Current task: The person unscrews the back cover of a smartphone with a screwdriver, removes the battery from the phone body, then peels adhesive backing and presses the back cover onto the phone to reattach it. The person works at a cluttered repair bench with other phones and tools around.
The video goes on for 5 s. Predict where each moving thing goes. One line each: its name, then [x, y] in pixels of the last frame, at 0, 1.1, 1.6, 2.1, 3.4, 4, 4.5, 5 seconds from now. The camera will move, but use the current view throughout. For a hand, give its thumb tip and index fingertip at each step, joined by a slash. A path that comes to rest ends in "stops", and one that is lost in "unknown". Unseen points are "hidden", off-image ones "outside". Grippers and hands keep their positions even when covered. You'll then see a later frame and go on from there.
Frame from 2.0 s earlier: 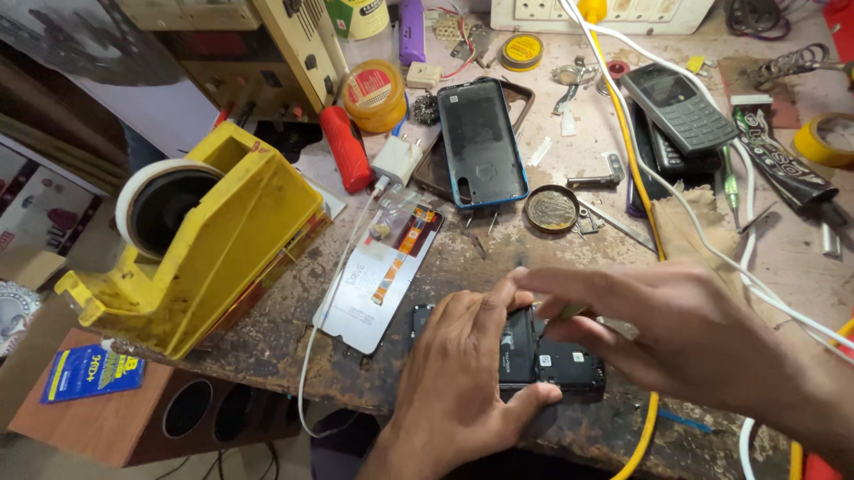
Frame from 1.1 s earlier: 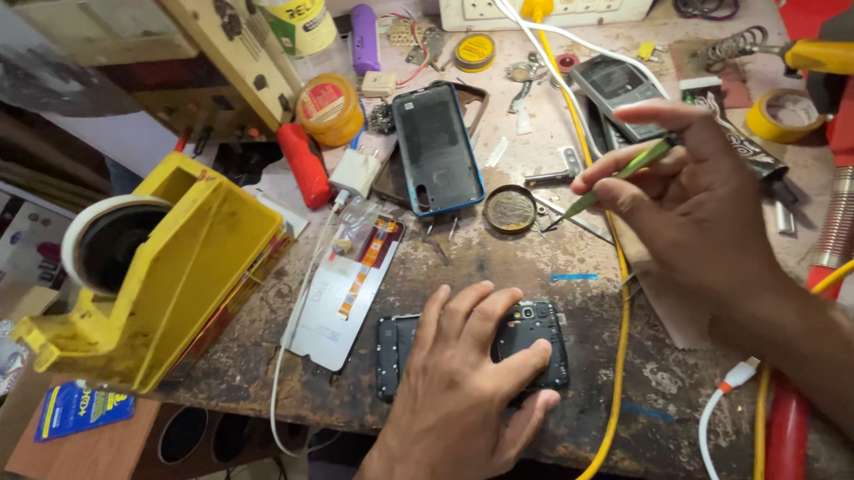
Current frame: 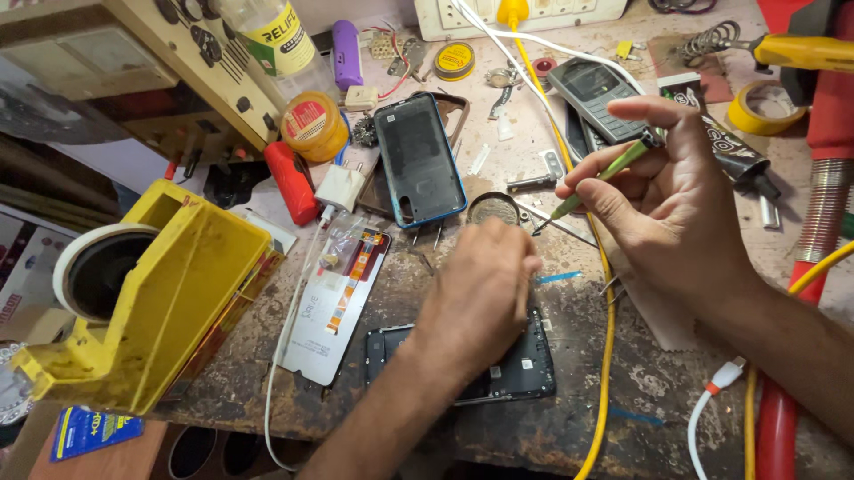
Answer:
green precision screwdriver: [600, 177] [550, 265] [552, 280] [550, 294] [549, 312] [590, 217] [581, 246] [568, 286]
left hand: [539, 259]/[527, 260] [503, 301]/[498, 291] [506, 337]/[523, 318] [502, 348]/[522, 302] [516, 407]/[466, 276] [579, 423]/[576, 403] [511, 387]/[497, 380] [516, 363]/[504, 348]
right hand: [581, 188]/[613, 116] [544, 290]/[539, 213] [542, 308]/[518, 240] [544, 318]/[522, 267] [552, 345]/[496, 260] [570, 237]/[568, 148] [564, 265]/[549, 175] [559, 311]/[539, 213]

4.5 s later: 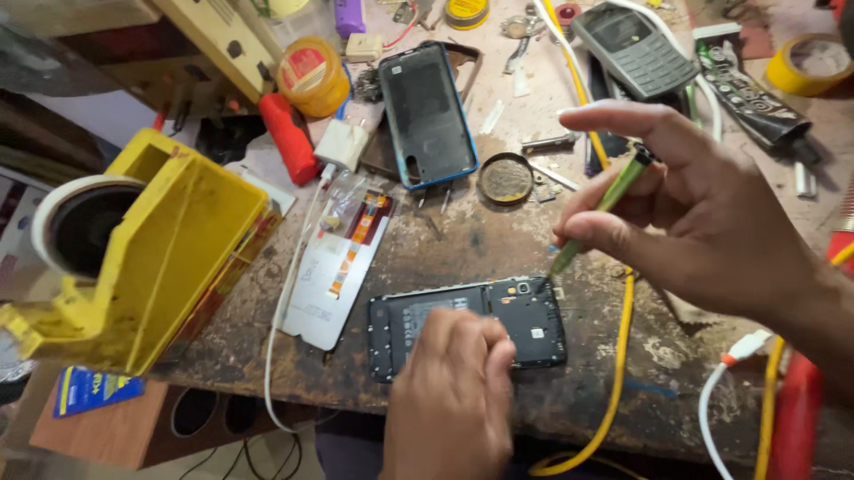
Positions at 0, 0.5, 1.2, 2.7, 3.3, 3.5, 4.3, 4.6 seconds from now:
green precision screwdriver: [600, 209] [585, 251] [593, 253] [573, 288] [593, 233] [614, 193] [597, 224] [591, 236]
left hand: [516, 356]/[502, 349] [523, 332]/[511, 317] [522, 304]/[514, 290] [487, 335]/[484, 275] [528, 345]/[510, 299] [553, 342]/[546, 323] [520, 300]/[512, 289] [533, 299]/[520, 285]
right hand: [580, 229]/[570, 130] [574, 278]/[559, 171] [578, 291]/[580, 165] [564, 327]/[527, 252] [585, 258]/[565, 164] [590, 220]/[596, 116] [580, 250]/[588, 141] [585, 265]/[586, 168]

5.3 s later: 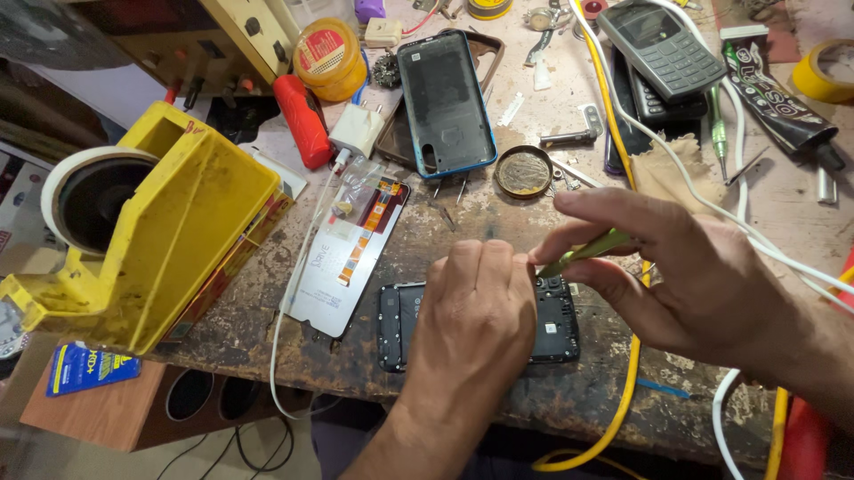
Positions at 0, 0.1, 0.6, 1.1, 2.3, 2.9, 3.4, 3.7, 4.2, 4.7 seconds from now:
green precision screwdriver: [587, 249] [593, 246] [573, 223] [552, 244] [544, 249] [570, 237] [593, 267] [615, 237] [650, 204] [637, 207]
black smartphone body with exposed battery: [478, 321] [478, 321] [478, 321] [478, 321] [488, 320] [492, 321] [491, 315] [495, 311] [529, 226] [538, 225]
left hand: [518, 279]/[512, 277] [517, 277]/[509, 281] [515, 283]/[522, 256] [515, 279]/[517, 259] [573, 432]/[519, 276] [533, 429]/[525, 275] [498, 370]/[456, 259] [490, 365]/[465, 279] [531, 252]/[504, 221] [547, 221]/[578, 167]
right hand: [571, 275]/[576, 193] [565, 273]/[573, 196] [547, 254]/[554, 174] [551, 267]/[534, 202] [560, 272]/[521, 203] [558, 275]/[541, 205] [564, 337]/[545, 242] [559, 304]/[544, 244] [593, 219]/[579, 216] [587, 223]/[578, 224]

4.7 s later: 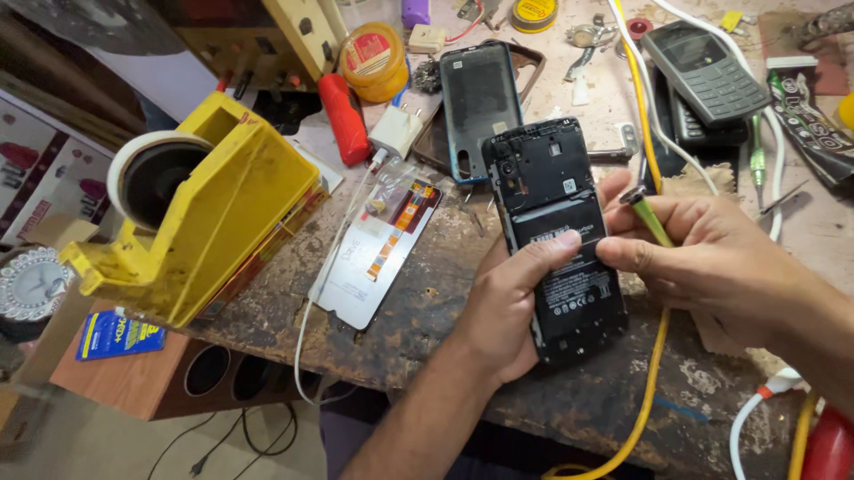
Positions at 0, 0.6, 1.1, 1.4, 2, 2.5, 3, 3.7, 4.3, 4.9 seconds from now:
green precision screwdriver: [659, 233] [668, 232] [654, 250] [663, 266] [701, 253] [708, 253] [705, 251] [664, 224] [666, 238] [649, 259]
black smartphone body with exposed battery: [556, 243] [520, 183] [511, 214] [522, 254] [566, 293] [573, 301] [572, 303] [560, 259] [550, 253] [521, 237]
left hand: [565, 240]/[602, 189] [516, 201]/[501, 165] [499, 202]/[496, 169] [479, 218]/[501, 192] [546, 251]/[568, 238] [565, 259]/[578, 240] [563, 262]/[576, 238] [542, 227]/[545, 202] [531, 225]/[529, 203] [503, 215]/[498, 191]
right hand: [606, 245]/[597, 245] [613, 238]/[607, 235] [595, 274]/[595, 267] [599, 303]/[596, 282] [626, 267]/[615, 271] [634, 274]/[634, 281] [636, 279]/[638, 278] [628, 234]/[608, 238] [607, 271]/[608, 257] [597, 303]/[632, 297]

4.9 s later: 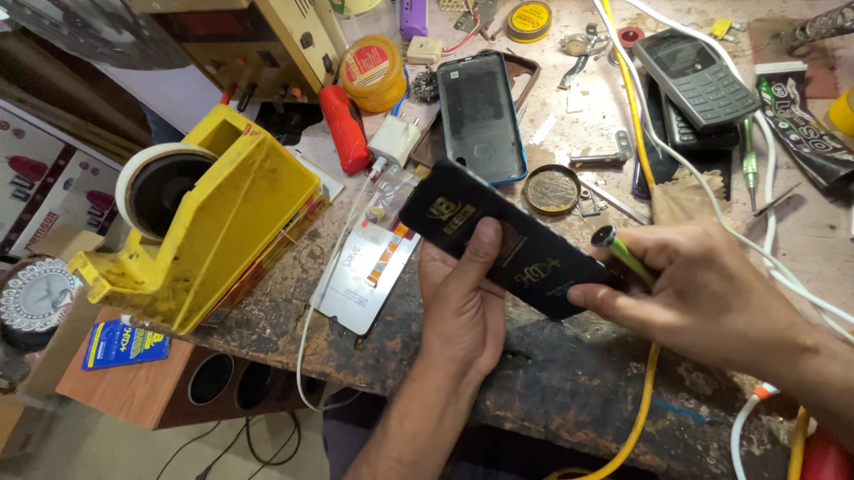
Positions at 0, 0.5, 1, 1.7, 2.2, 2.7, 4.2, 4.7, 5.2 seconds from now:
green precision screwdriver: [635, 264] [650, 261] [724, 173] [750, 194] [774, 213] stops
black smartphone body with exposed battery: [510, 243] [530, 283] [529, 278] [486, 305] [463, 290] [472, 286] [484, 292] [489, 297] [487, 289]
blue-edged phone back cover: [482, 119] [482, 119] [482, 119] [482, 119] [482, 119] [480, 155] [598, 207] [590, 233] [574, 223]
left hand: [489, 222]/[485, 198] [511, 250]/[515, 221] [515, 240]/[506, 219] [415, 235]/[487, 209] [395, 236]/[449, 202] [402, 230]/[459, 200] [423, 226]/[473, 194] [480, 245]/[494, 186] [489, 268]/[456, 181]
right hand: [587, 308]/[622, 301] [640, 249]/[591, 254] [723, 184]/[735, 152] [615, 247]/[623, 235] [529, 209]/[523, 183] [571, 183]/[577, 167] [709, 188]/[734, 167] [687, 203]/[688, 177] [676, 212]/[666, 165]

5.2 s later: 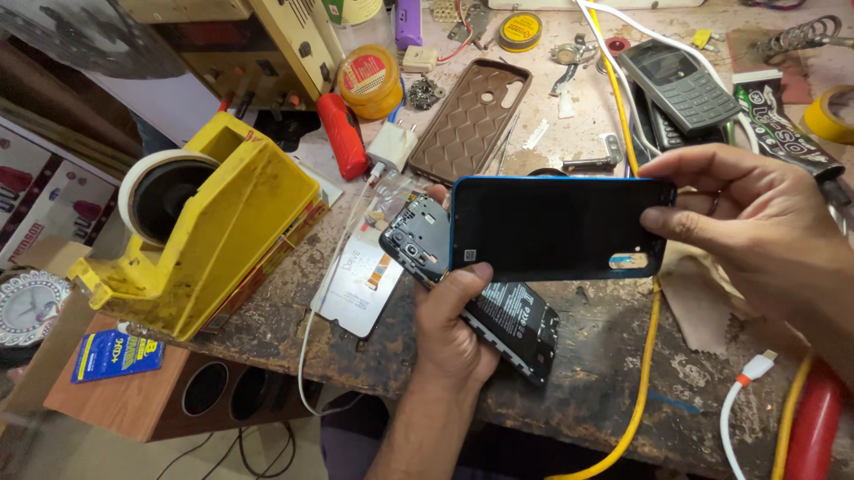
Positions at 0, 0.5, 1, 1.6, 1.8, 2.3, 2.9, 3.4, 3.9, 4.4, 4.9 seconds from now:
black smartphone body with exposed battery: [478, 293] [450, 305] [483, 337] [519, 352] [546, 344] stops
blue-edged phone back cover: [560, 228] [667, 174] [672, 172] [655, 192] [648, 192] [683, 184] [545, 283] [520, 326] [392, 302] [391, 307] [398, 292]
brown woven-pattern phone case: [470, 121] [470, 121] [470, 121] [470, 121] [470, 121] [470, 121] [470, 121] [470, 121] [464, 122] [516, 33] [530, 80]
left hand: [480, 273]/[447, 188] [442, 285]/[405, 242] [474, 319]/[397, 271] [506, 337]/[420, 277] [531, 380]/[437, 242] [549, 354]/[452, 217] [569, 335]/[520, 230] [546, 409]/[505, 268] [377, 331]/[396, 237] [389, 328]/[398, 243] [399, 307]/[396, 235]
right hand: [659, 217]/[648, 171] [794, 115]/[781, 115] [788, 103]/[788, 96] [762, 118]/[772, 106] [760, 111]/[775, 96] [783, 122]/[777, 117] [614, 252]/[597, 245] [595, 291]/[580, 280] [455, 202]/[459, 178] [550, 24]/[560, 19] [605, 19]/[592, 38]

